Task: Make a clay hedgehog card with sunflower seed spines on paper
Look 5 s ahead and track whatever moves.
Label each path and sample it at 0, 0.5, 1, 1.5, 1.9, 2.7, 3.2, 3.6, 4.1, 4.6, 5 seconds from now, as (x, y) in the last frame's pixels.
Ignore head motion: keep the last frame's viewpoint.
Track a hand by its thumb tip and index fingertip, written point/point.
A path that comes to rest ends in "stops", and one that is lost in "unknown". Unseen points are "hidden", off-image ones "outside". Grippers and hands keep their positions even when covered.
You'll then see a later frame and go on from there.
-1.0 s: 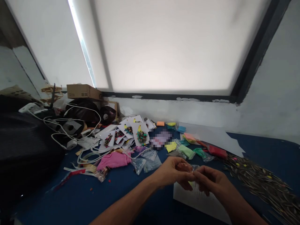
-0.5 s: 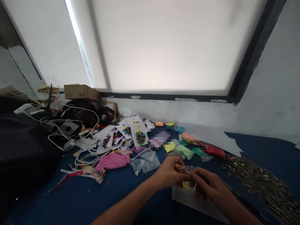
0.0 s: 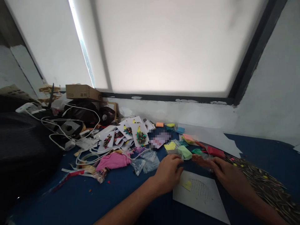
bag of dark orange clay: (201, 161) (198, 162) (195, 165) stops
teal clay lump: hidden hidden hidden hidden hidden hidden hidden hidden (194, 140) (193, 153) (191, 161)
clear plastic bag for teal clay: hidden hidden hidden hidden hidden hidden hidden hidden (193, 138) (191, 154) (192, 161)
bag of salmon pink clay: (188, 139) (188, 139) (188, 139) (186, 136) (190, 134) hidden hidden (198, 157) stops
bag of yellow clay: (184, 144) (184, 144) (184, 144) (184, 144) (184, 144) (184, 144) (184, 141) (185, 140) (185, 138) (188, 138) (188, 138)
left hand: (181, 168)/(185, 163) (178, 165)/(181, 163) (178, 168)/(183, 163) (180, 171)/(181, 168) (181, 170)/(184, 165) (182, 171)/(182, 169) (182, 171)/(182, 168) (182, 172)/(182, 169) (181, 171)/(182, 168) (180, 166)/(184, 157) (197, 169)/(196, 171)
right hand: (209, 161)/(209, 167) (210, 162)/(207, 163) (206, 158)/(205, 161) (182, 145)/(181, 140) (194, 142)/(191, 140) (185, 150)/(185, 146) (180, 140)/(179, 136) (180, 142)/(178, 137) (192, 136)/(193, 139) (193, 152)/(196, 158) (195, 161)/(197, 164)

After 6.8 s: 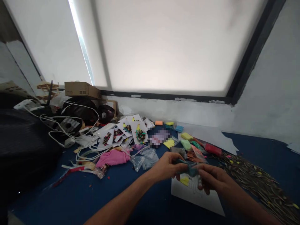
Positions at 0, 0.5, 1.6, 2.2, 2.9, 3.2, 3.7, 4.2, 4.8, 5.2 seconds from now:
teal clay lump: (191, 170) (183, 166) (188, 169) (189, 163) (188, 167) (186, 167) (191, 160) stops
clear plastic bag for teal clay: (195, 171) (191, 170) (193, 172) (194, 165) (192, 168) (190, 168) (195, 161) stops
left hand: (192, 166)/(187, 168) (199, 178)/(189, 170) (195, 170)/(189, 169) (189, 155)/(188, 167) (185, 156)/(180, 164) (187, 156)/(178, 160) (188, 154)/(184, 165) (189, 159)/(184, 164) (188, 156)/(180, 162) (188, 157)/(182, 160)
right hand: (195, 168)/(194, 179) (192, 172)/(201, 184) (193, 171)/(196, 180) (197, 165)/(197, 175) (195, 167)/(195, 177) (193, 169)/(193, 175) (198, 163)/(199, 172) (198, 165)/(199, 173) (196, 166)/(196, 174) (198, 165)/(198, 176)

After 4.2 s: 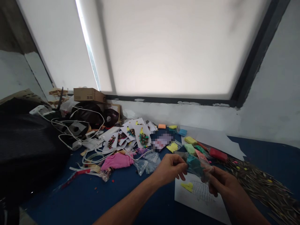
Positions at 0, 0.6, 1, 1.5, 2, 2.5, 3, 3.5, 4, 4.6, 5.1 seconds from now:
teal clay lump: (194, 166) (193, 167) (193, 166) (191, 167) (192, 168) (194, 174) (190, 171) (194, 171) (196, 175) (193, 169) (192, 172)
clear plastic bag for teal clay: (198, 167) (197, 169) (197, 168) (196, 169) (196, 170) (197, 174) (194, 173) (198, 173) (201, 176) (197, 169) (195, 171)
left hand: (192, 165)/(187, 170) (191, 162)/(183, 167) (190, 162)/(185, 165) (188, 163)/(184, 166) (190, 159)/(184, 166) (193, 165)/(185, 167) (190, 158)/(183, 166) (195, 166)/(189, 171) (199, 170)/(191, 173) (195, 171)/(193, 169) (194, 172)/(186, 169)
right hand: (201, 170)/(203, 179) (200, 172)/(199, 180) (201, 171)/(202, 182) (199, 171)/(199, 182) (200, 168)/(200, 183) (201, 169)/(203, 185) (198, 171)/(198, 184) (200, 170)/(201, 182) (201, 169)/(203, 180) (202, 174)/(198, 173) (201, 174)/(197, 169)

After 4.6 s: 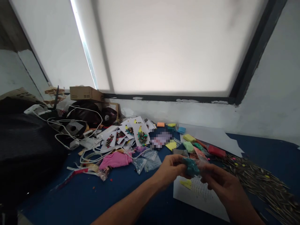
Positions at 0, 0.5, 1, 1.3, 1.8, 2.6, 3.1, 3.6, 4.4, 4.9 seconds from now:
clear plastic bag for teal clay: (195, 167) (194, 168) (194, 168) (193, 168) (193, 167) (192, 167) (189, 165) (189, 168) stops
left hand: (194, 168)/(192, 166) (192, 169)/(185, 166) (192, 167)/(184, 165) (194, 166)/(187, 162) (188, 160)/(184, 163) (191, 165)/(188, 165) (189, 165)/(186, 164) (185, 168)/(188, 166) (194, 177)/(191, 162) (196, 171)/(187, 166)
right hand: (200, 171)/(197, 170) (199, 171)/(195, 166) (196, 173)/(193, 166) (196, 174)/(191, 166) (197, 175)/(193, 164) (197, 175)/(193, 162) (195, 174)/(191, 163) (194, 177)/(191, 165) (197, 174)/(193, 164) (195, 175)/(191, 167)

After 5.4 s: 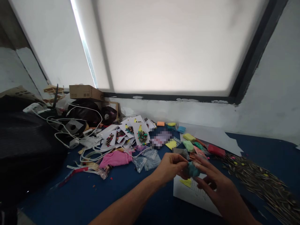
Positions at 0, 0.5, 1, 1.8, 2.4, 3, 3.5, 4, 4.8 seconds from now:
teal clay lump: (193, 170) (194, 173) (200, 165) (213, 171) (215, 182) (211, 170) (206, 177) (201, 170) (198, 175)
clear plastic bag for teal clay: (189, 169) (190, 171) (185, 161) (185, 160) (182, 160) (166, 173) (153, 179) (142, 182) (124, 186)
left hand: (194, 165)/(190, 167) (193, 168)/(189, 165) (186, 155)/(180, 156) (183, 168)/(183, 152) (174, 159)/(182, 155) (167, 160)/(169, 164) (150, 167)/(151, 168) unknown
right hand: (194, 175)/(189, 164) (192, 177)/(190, 173) (202, 169)/(202, 167) (200, 167)/(198, 167) (204, 161)/(202, 171) (205, 164)/(203, 168) (199, 167)/(203, 181) (201, 166)/(198, 169) (198, 168)/(197, 176)

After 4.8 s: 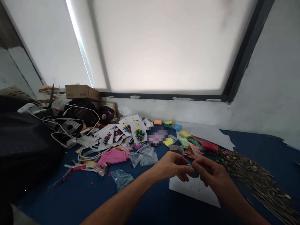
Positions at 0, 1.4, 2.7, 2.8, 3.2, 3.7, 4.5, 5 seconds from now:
teal clay lump: (192, 167) (185, 166) (191, 172) (190, 171) (189, 170) (189, 169) (186, 167) (188, 169)
left hand: (200, 171)/(193, 170) (194, 172)/(188, 169) (198, 173)/(196, 179) (198, 175)/(193, 176) (196, 174)/(190, 174) (196, 175)/(192, 173) (192, 165)/(187, 170) (192, 169)/(188, 171)
right hand: (192, 161)/(191, 169) (189, 166)/(188, 171) (189, 166)/(188, 169) (191, 164)/(187, 164) (190, 165)/(190, 171) (192, 163)/(189, 168) (190, 166)/(191, 174) (190, 165)/(190, 170)

